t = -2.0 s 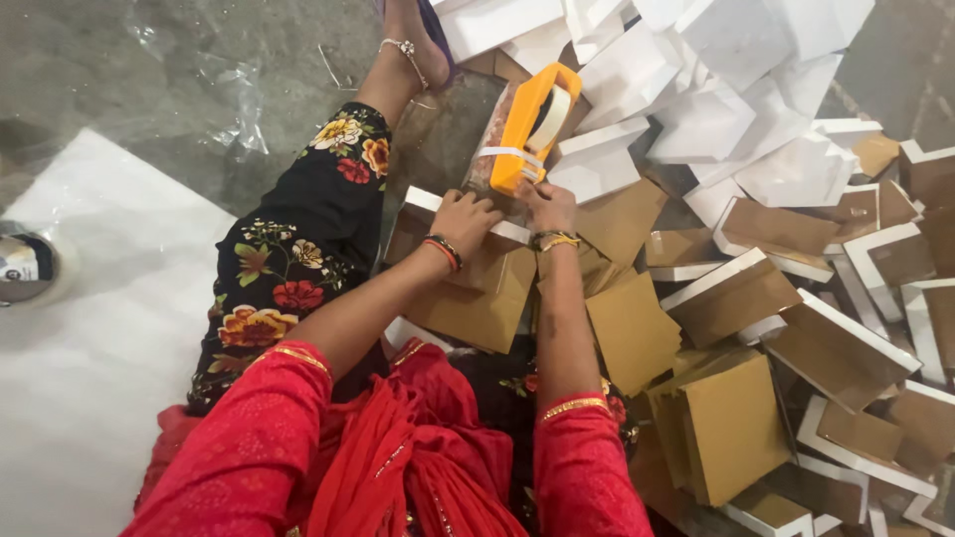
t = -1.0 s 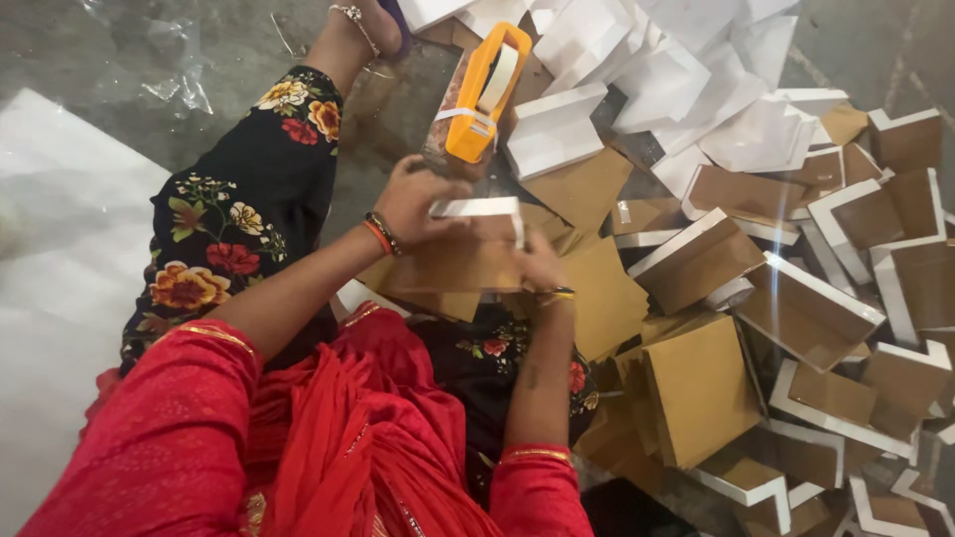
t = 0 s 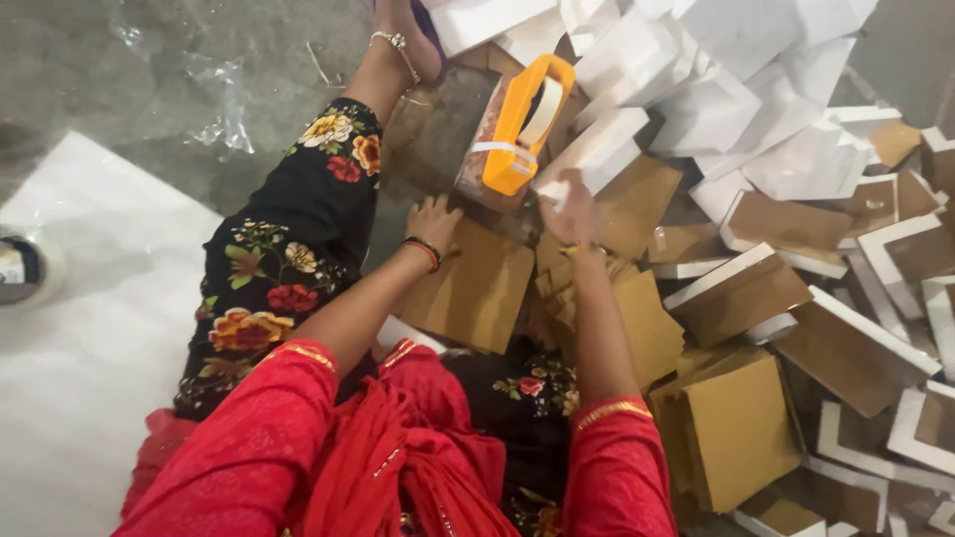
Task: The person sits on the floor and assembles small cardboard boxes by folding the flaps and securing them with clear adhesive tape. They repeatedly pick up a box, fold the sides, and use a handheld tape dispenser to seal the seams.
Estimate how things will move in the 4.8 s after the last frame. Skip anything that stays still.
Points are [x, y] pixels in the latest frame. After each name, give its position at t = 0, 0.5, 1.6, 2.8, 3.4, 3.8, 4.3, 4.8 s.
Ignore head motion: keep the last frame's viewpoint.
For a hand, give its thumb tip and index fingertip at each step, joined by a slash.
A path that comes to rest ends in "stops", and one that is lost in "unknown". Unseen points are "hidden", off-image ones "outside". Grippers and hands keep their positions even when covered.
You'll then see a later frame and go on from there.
white folded box piece: [594, 155] [500, 282] [462, 305] [481, 281] [482, 279] [468, 265] [482, 270] [482, 263]
brown cardboard sheet: [642, 328] [642, 328] [642, 328] [620, 333] [626, 310] [459, 300] [449, 296] [457, 289]
left hand: [457, 254]/[456, 217] [452, 236]/[453, 211] [453, 239]/[454, 210] [456, 264]/[472, 238] [457, 263]/[471, 236] [461, 262]/[472, 243] [469, 249]/[469, 245] [440, 267]/[466, 234]
right hand: [542, 195]/[565, 179] [517, 338]/[526, 331] [496, 304]/[503, 280] [613, 360]/[656, 326] [616, 316]/[671, 305] [489, 279]/[478, 260] [471, 273]/[472, 262] [474, 273]/[488, 244]

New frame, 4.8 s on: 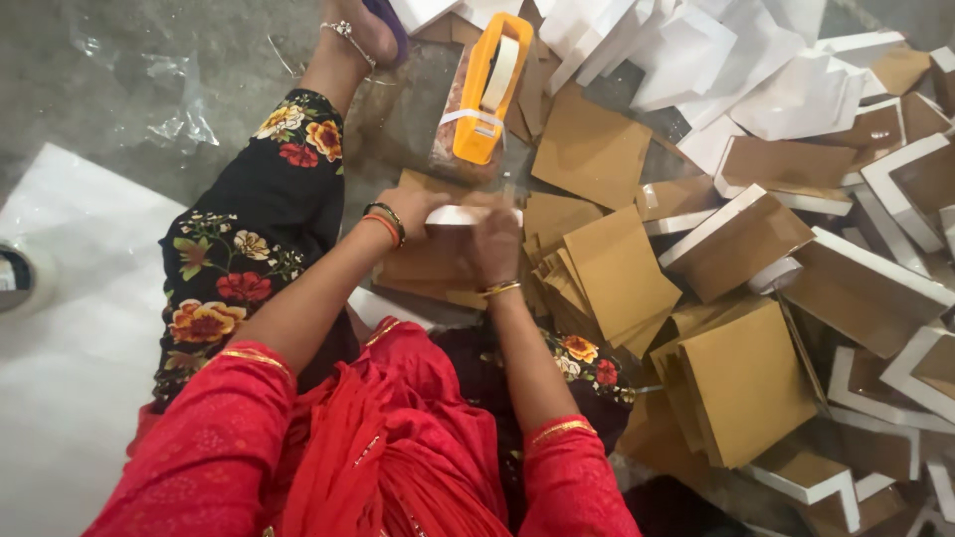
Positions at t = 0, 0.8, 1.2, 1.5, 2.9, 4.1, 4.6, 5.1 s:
white folded box piece: [460, 219] [477, 201] [474, 208] [472, 202] [444, 205] [442, 195] [454, 202] [455, 211]
brown cardboard sheet: [440, 251] [464, 230] [461, 237] [457, 234] [439, 237] [436, 227] [442, 231] [452, 232]
left hand: [426, 233]/[450, 198] [424, 215]/[440, 162] [424, 218]/[443, 164] [421, 209]/[435, 178] [465, 214]/[478, 189] [458, 192]/[468, 187] [465, 204]/[479, 197] [469, 222]/[489, 218]
right hand: [459, 234]/[468, 202] [506, 227]/[504, 216] [500, 223]/[500, 211] [496, 231]/[497, 224] [477, 231]/[491, 205] [482, 219]/[507, 197] [503, 176]/[507, 175] [507, 217]/[495, 210]

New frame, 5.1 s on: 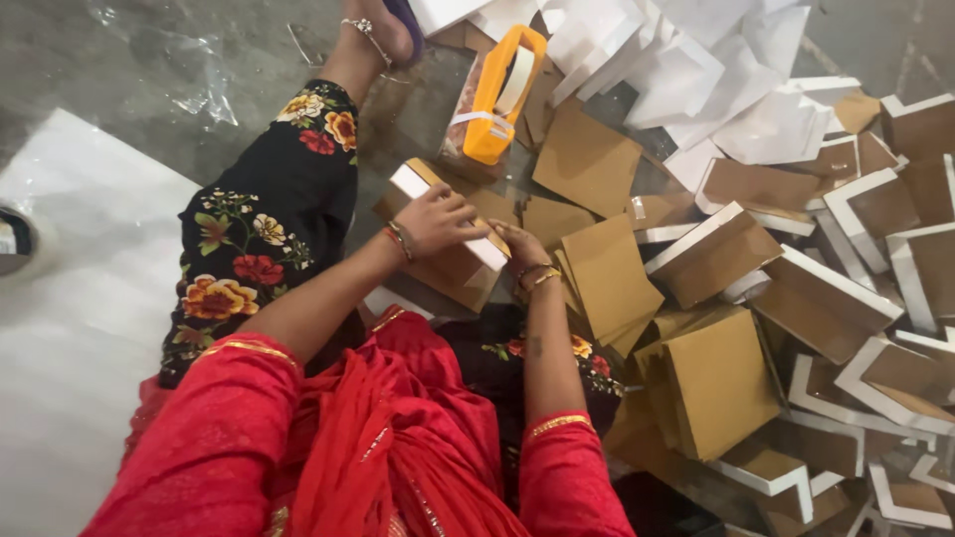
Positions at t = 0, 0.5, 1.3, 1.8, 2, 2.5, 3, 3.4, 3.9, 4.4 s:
white folded box piece: [449, 218] [437, 239] [442, 245] [449, 235] [450, 228] [451, 206] [455, 181] stops
brown cardboard sheet: [445, 239] [452, 217] [438, 208] [447, 209] [448, 205] [451, 222] [449, 207] stops
left hand: [463, 230]/[483, 228] [461, 242]/[464, 185] [439, 255]/[452, 229] [440, 243]/[452, 226] [447, 241]/[452, 214] [455, 221]/[467, 195] [465, 194]/[472, 171] [460, 199]/[470, 170] stops
right hand: [499, 227]/[488, 220] [487, 229]/[471, 231] [490, 229]/[475, 239] [500, 224]/[518, 213] [513, 210]/[511, 202] [526, 132]/[516, 141] [496, 212]/[493, 221] [489, 204]/[507, 225] [493, 223]/[518, 221] [503, 172]/[500, 179]

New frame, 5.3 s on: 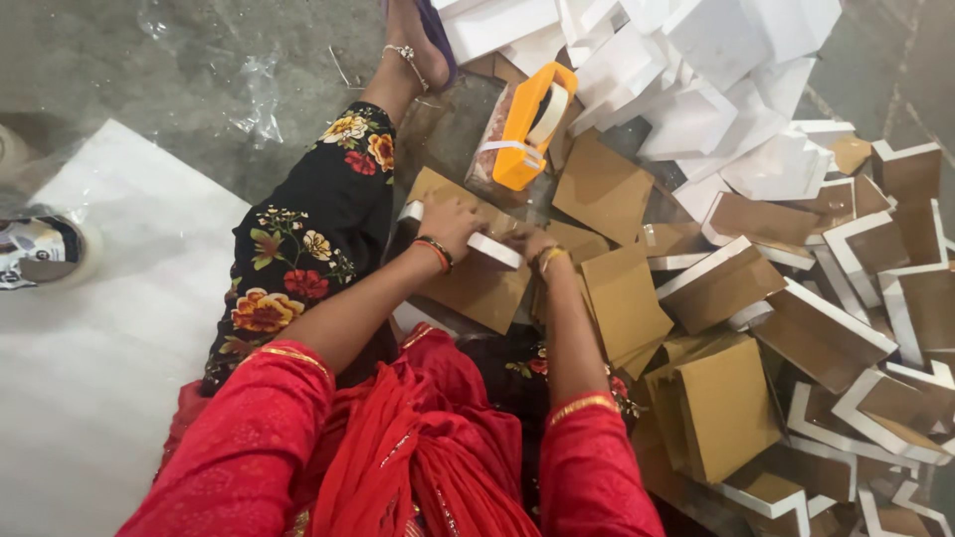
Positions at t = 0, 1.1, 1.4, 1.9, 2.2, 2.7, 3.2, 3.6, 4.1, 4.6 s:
white folded box piece: [466, 237] [485, 231] [494, 238] [508, 239] [509, 240] [509, 238] [508, 235] [506, 236] [488, 260] [509, 257]
brown cardboard sheet: [466, 216] [473, 257] [486, 266] [492, 262] [493, 265] [493, 262] [492, 259] [491, 261] [491, 246] [505, 278]
left hand: [469, 238]/[484, 234] [444, 220]/[455, 200] [468, 230]/[479, 211] [473, 228]/[479, 203] [476, 232]/[480, 206] [487, 235]/[480, 209] [474, 221]/[481, 199] [471, 216]/[488, 201] [485, 261]/[492, 258] [472, 226]/[469, 195]
right hand: [507, 243]/[502, 242] [547, 194]/[551, 190] [533, 151]/[539, 163] [482, 249]/[481, 246] [481, 249]/[477, 246] [483, 247]/[477, 250] [513, 212]/[523, 215] [503, 201]/[513, 200] [512, 228]/[533, 221] [494, 244]/[503, 212]

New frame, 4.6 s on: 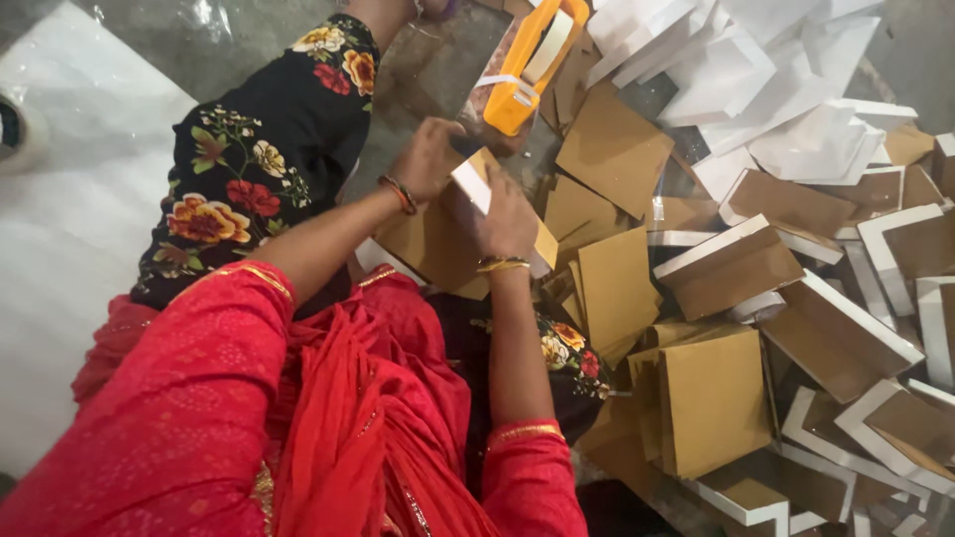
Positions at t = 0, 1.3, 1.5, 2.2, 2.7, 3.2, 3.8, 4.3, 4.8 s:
white folded box piece: [492, 209] [427, 163] [429, 158] [434, 159] [459, 198] [452, 180] hidden hidden hidden
brown cardboard sheet: [485, 231] [411, 192] [411, 186] [419, 188] [441, 217] [456, 209] hidden hidden hidden
left hand: [459, 171]/[459, 136] [449, 181]/[471, 170] [457, 169]/[476, 167] [457, 164]/[461, 158] [482, 210]/[485, 206] [456, 171]/[468, 170] [439, 198]/[451, 172] [425, 230]/[449, 195] [434, 229]/[454, 196]
right hand: [477, 192]/[491, 157] [534, 85]/[527, 102] [502, 161]/[494, 173] [504, 150]/[509, 152] [511, 223]/[515, 217] [512, 222]/[524, 186] [694, 304]/[691, 279] [582, 74]/[609, 51] [594, 136]/[624, 112]

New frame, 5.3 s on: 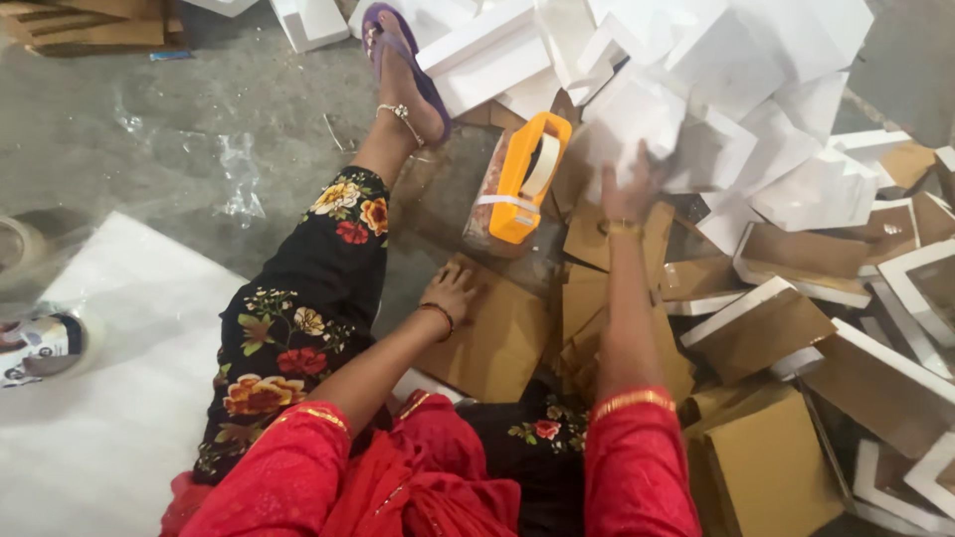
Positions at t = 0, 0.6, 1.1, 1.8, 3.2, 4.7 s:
white folded box piece: [633, 122] [493, 325] [577, 260] [480, 340] [476, 339] [485, 298]
brown cardboard sheet: [650, 357] [650, 357] [650, 357] [650, 357] [650, 357] [457, 337]
left hand: [470, 325]/[484, 287] [469, 262]/[474, 241] [459, 314]/[482, 262] [455, 275]/[475, 243] [452, 331]/[463, 308] [476, 264]/[471, 277]
right hand: [603, 167]/[643, 141] [515, 333]/[529, 299] [575, 290]/[607, 263] [505, 330]/[505, 304] [483, 332]/[490, 282] [474, 315]/[466, 307]

